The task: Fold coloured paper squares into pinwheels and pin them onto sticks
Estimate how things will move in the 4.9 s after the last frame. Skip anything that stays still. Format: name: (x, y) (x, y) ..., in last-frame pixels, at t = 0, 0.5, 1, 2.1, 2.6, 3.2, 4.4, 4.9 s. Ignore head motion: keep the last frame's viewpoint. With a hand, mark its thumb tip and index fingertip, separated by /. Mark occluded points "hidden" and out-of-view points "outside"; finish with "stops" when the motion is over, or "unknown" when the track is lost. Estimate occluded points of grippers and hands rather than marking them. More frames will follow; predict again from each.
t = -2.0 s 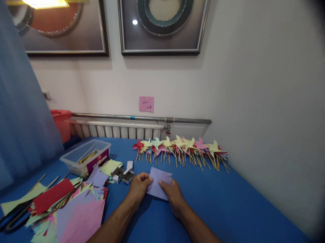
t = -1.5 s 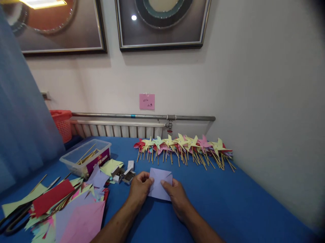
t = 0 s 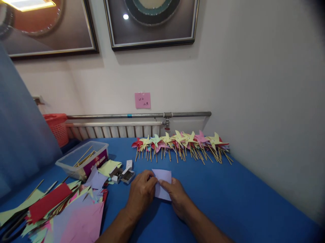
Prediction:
lavender paper square: (161, 184) (158, 183) (157, 184) (156, 185) (156, 186) (155, 185) (156, 188) (156, 189)
left hand: (152, 180)/(158, 182) (155, 178)/(153, 182) (156, 180)/(150, 183) (157, 181)/(154, 182) (158, 182)/(156, 181) (156, 182)/(156, 182) (158, 185)/(155, 186) (158, 186)/(156, 187)
right hand: (157, 179)/(156, 177) (158, 180)/(157, 181) (155, 182)/(153, 178) (156, 182)/(153, 182) (155, 182)/(153, 183) (155, 183)/(153, 180) (159, 176)/(158, 175) (160, 173)/(160, 174)

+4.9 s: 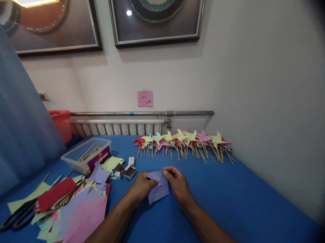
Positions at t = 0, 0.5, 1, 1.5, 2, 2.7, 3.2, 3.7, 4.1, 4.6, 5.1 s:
left hand: (160, 182)/(158, 183) (158, 178)/(157, 176) (162, 184)/(158, 183) (158, 180)/(154, 180) (160, 180)/(156, 181) (158, 181)/(156, 181) (156, 181)/(156, 180) (160, 180)/(157, 181) (161, 182)/(159, 181) (158, 183)/(156, 183) (157, 182)/(156, 181)
right hand: (163, 169)/(162, 171) (158, 178)/(155, 182) (162, 171)/(162, 169) (158, 178)/(157, 181) (160, 175)/(157, 183) (157, 181)/(159, 171) (157, 181)/(160, 174) (161, 170)/(159, 174) (164, 167)/(157, 175) (158, 177)/(160, 179) (156, 182)/(159, 181)

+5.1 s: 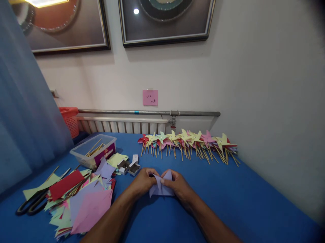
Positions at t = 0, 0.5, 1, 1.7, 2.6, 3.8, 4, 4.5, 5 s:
lavender paper square: (161, 184) (162, 184) (159, 179) (161, 181) (165, 185) (166, 182) (168, 178) stops
left hand: (161, 180)/(160, 179) (160, 178)/(159, 176) (160, 174)/(159, 172) (162, 175)/(160, 171) (158, 179)/(166, 181) (153, 176)/(163, 177) (157, 173)/(157, 176) (160, 177)/(162, 169) (156, 186)/(168, 180)
right hand: (160, 180)/(162, 178) (160, 177)/(163, 178) (161, 176)/(158, 174) (160, 177)/(157, 175) (163, 182)/(162, 182) (164, 178)/(163, 179) (167, 173)/(168, 176) (167, 172)/(167, 173) (169, 171)/(168, 172)

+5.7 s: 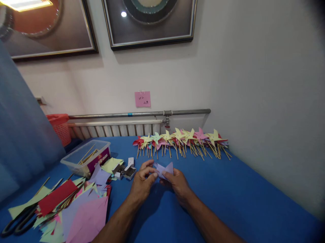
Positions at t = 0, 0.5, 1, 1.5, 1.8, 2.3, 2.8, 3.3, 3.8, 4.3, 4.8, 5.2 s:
lavender paper square: (163, 172) (161, 175) (161, 176) (161, 176) (159, 175) (158, 177) (157, 177) (158, 177) (158, 178) (158, 178) (156, 175) (153, 175)
left hand: (156, 173)/(159, 174) (156, 175)/(157, 178) (155, 176)/(155, 178) (155, 176)/(156, 179) (153, 169)/(152, 171) (158, 176)/(153, 178) (157, 175)/(153, 177) (158, 174)/(154, 178) (158, 177)/(154, 178) (158, 177)/(154, 180) (154, 174)/(152, 177) (152, 173)/(148, 175)
right hand: (161, 170)/(161, 171) (158, 173)/(159, 174) (158, 174)/(160, 176) (158, 174)/(160, 175) (159, 172)/(161, 174) (157, 175)/(158, 176) (158, 176)/(159, 177) (157, 175)/(158, 177) (157, 175)/(158, 178) (155, 175)/(157, 178) (158, 175)/(159, 176) (164, 181)/(155, 168)

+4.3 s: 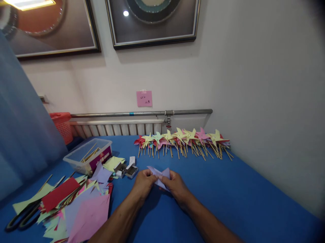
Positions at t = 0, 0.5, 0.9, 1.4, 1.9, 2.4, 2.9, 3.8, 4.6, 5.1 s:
lavender paper square: (159, 177) (158, 174) (154, 174) (153, 174) (153, 178) (158, 177) (159, 177) (157, 173) (156, 175) (159, 175)
left hand: (159, 176)/(155, 179) (156, 173)/(154, 176) (153, 172)/(149, 174) (152, 170)/(152, 172) (152, 176)/(151, 177) (157, 176)/(154, 178) (157, 177)/(155, 179) (155, 171)/(150, 175) (156, 175)/(153, 176) (158, 174)/(153, 178)
right hand: (157, 174)/(158, 177) (160, 174)/(161, 175) (166, 180)/(157, 167) (165, 185)/(158, 165) (163, 186)/(155, 181) (162, 179)/(162, 184) (161, 175)/(162, 182) (168, 169)/(167, 164) (162, 180)/(162, 159) (161, 174)/(162, 174)

